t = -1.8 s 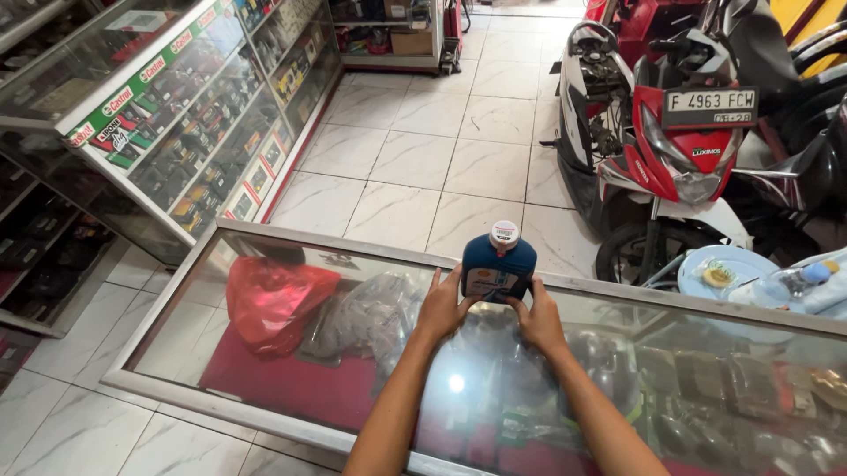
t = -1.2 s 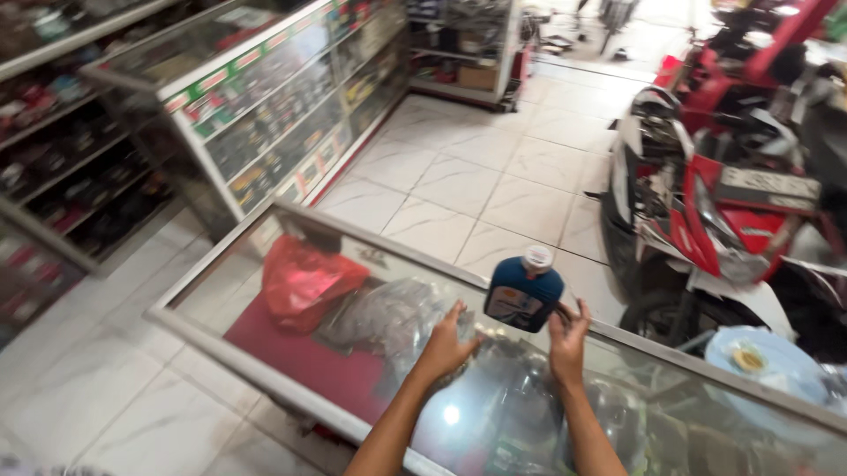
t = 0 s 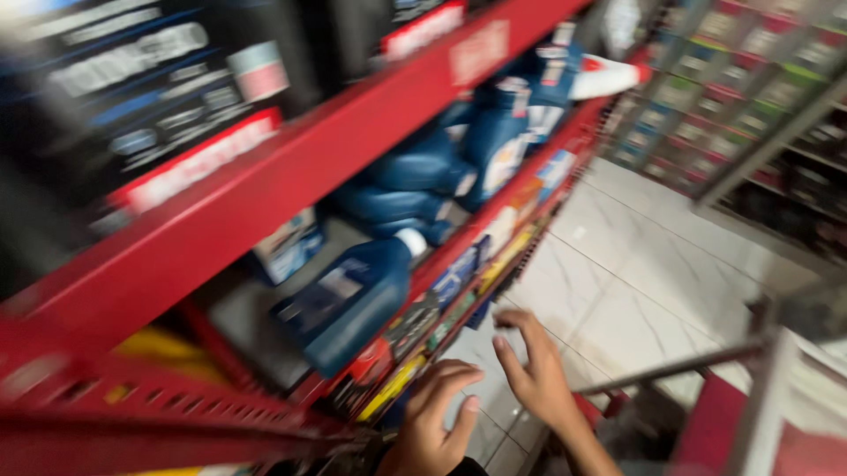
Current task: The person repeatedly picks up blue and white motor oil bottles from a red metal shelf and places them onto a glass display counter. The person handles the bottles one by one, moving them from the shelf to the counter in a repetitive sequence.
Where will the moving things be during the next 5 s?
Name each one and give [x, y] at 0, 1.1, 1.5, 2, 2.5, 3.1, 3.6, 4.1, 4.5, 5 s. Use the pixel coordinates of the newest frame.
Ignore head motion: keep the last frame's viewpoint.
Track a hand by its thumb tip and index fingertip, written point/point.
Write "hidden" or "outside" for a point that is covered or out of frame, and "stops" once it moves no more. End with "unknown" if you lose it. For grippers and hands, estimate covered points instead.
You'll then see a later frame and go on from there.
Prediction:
blue motor oil bottle: hidden [530, 332] outside outside outside outside outside outside stops
left hand: [474, 397]/[476, 372] [528, 414]/[492, 356] outside outside outside outside outside outside outside [544, 364]/[540, 326]
right hand: [499, 342]/[502, 318] [585, 344]/[618, 334] outside outside outside outside outside outside outside [578, 327]/[573, 308]

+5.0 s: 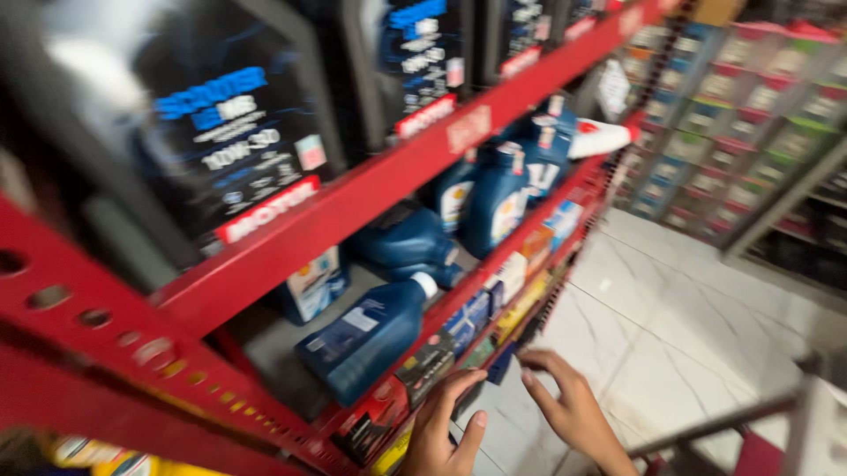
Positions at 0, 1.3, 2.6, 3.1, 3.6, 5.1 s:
blue motor oil bottle: [496, 205] [524, 215] outside outside outside outside
left hand: [478, 415]/[476, 376] [530, 251]/[493, 216] outside outside outside outside
right hand: [528, 379]/[524, 360] [517, 233]/[556, 174] outside outside outside outside

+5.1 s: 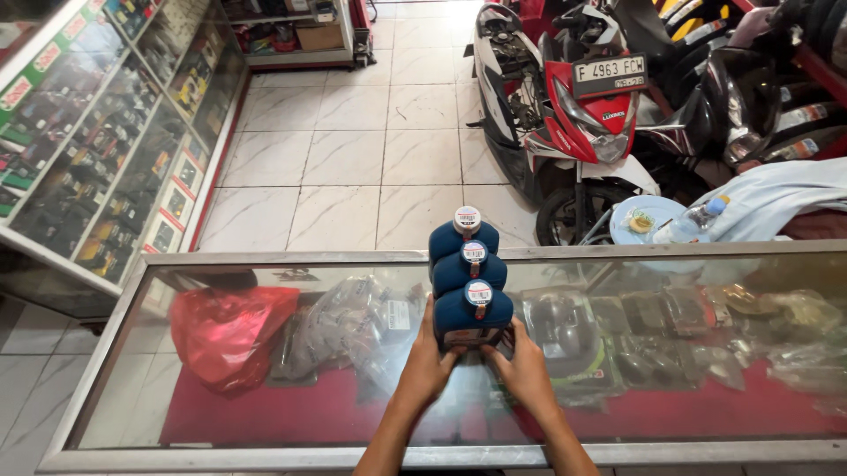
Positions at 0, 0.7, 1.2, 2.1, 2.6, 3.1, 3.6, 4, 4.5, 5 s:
blue motor oil bottle: [472, 315] [329, 298] stops
left hand: [463, 349]/[425, 292] outside/[411, 462] outside outside unknown
right hand: [484, 349]/[503, 316] outside/[474, 469] outside unknown

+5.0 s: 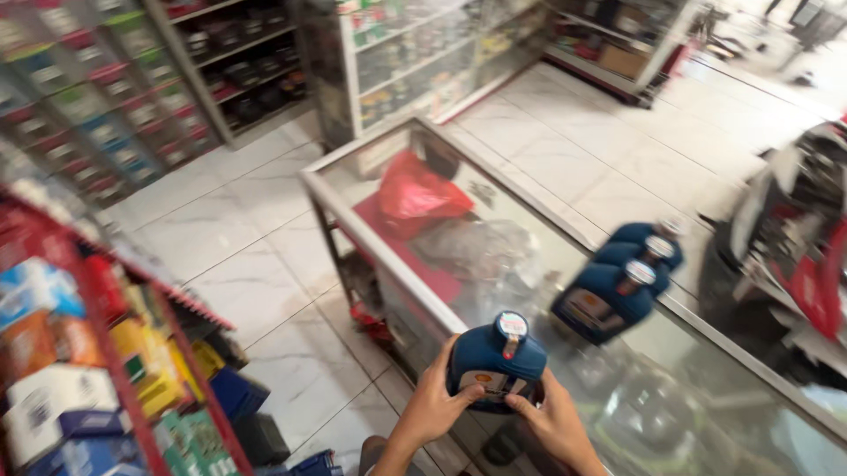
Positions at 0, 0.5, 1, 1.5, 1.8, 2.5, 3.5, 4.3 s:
blue motor oil bottle: [495, 369] [554, 352] [565, 306] [559, 307] [529, 288] stops
left hand: [485, 384]/[463, 332] [541, 353]/[541, 299] [544, 319]/[547, 256] [530, 323]/[529, 259] [465, 330]/[468, 312] [358, 384]/[360, 374] outside outside
right hand: [508, 396]/[517, 362] [560, 378]/[576, 357] [559, 329]/[592, 316] [553, 348]/[597, 334] [533, 384]/[550, 368] [422, 372]/[414, 354] outside outside

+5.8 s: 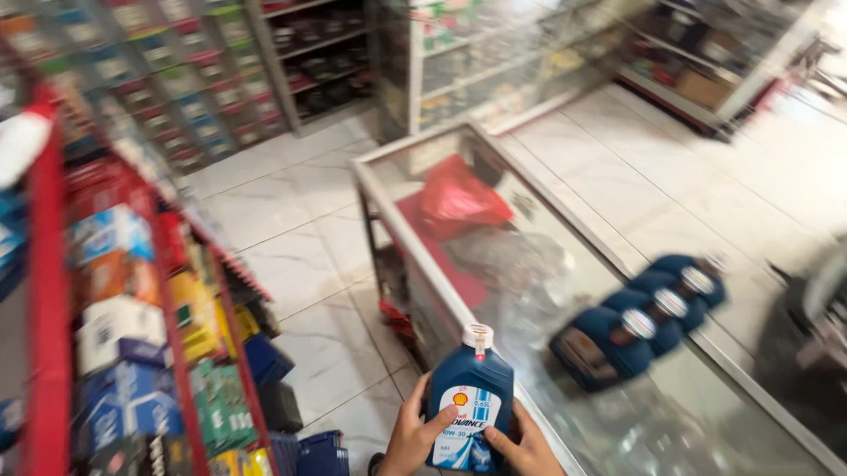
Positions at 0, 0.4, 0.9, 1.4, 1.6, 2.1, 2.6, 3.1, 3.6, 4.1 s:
blue motor oil bottle: [468, 410] [578, 389] [589, 351] [598, 332] [595, 329] [571, 331] stops
blue motor oil bottle: outside outside outside outside outside outside outside outside outside [142, 392]
left hand: [455, 409]/[446, 374] [545, 398]/[549, 342] [556, 378]/[562, 303] [549, 364]/[573, 306] [551, 360]/[565, 305] [485, 346]/[488, 328] [439, 376]/[440, 365] [256, 411]/[244, 394] outside outside/[139, 474]
right hand: [487, 430]/[492, 393] [564, 430]/[587, 404] [569, 400]/[601, 389] [567, 382]/[606, 374] [566, 383]/[604, 375] [545, 411]/[552, 399] [472, 394]/[467, 376] [263, 401]/[247, 383] outside [34, 425]/outside

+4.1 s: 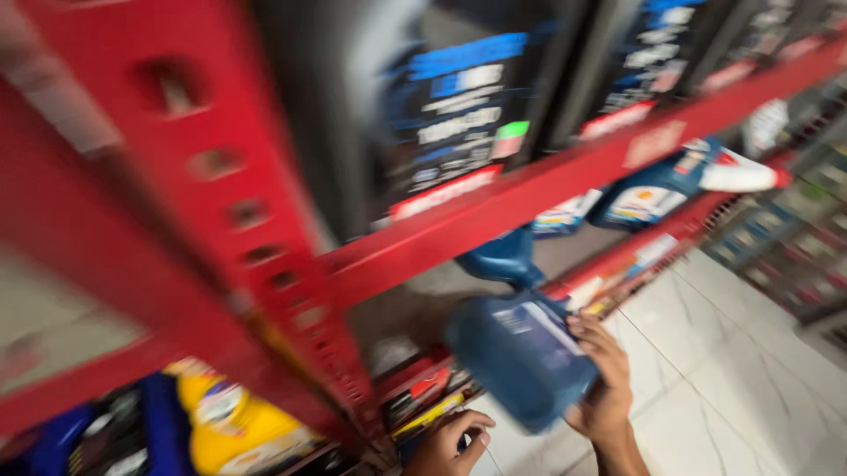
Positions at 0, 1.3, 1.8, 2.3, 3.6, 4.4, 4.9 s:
blue motor oil bottle: [520, 357] outside outside outside hidden hidden hidden
left hand: [486, 438]/[489, 428] outside outside outside outside outside/[504, 471] outside
right hand: [549, 384]/[580, 345] outside outside outside outside [551, 426]/[558, 400] [468, 269]/[486, 229]

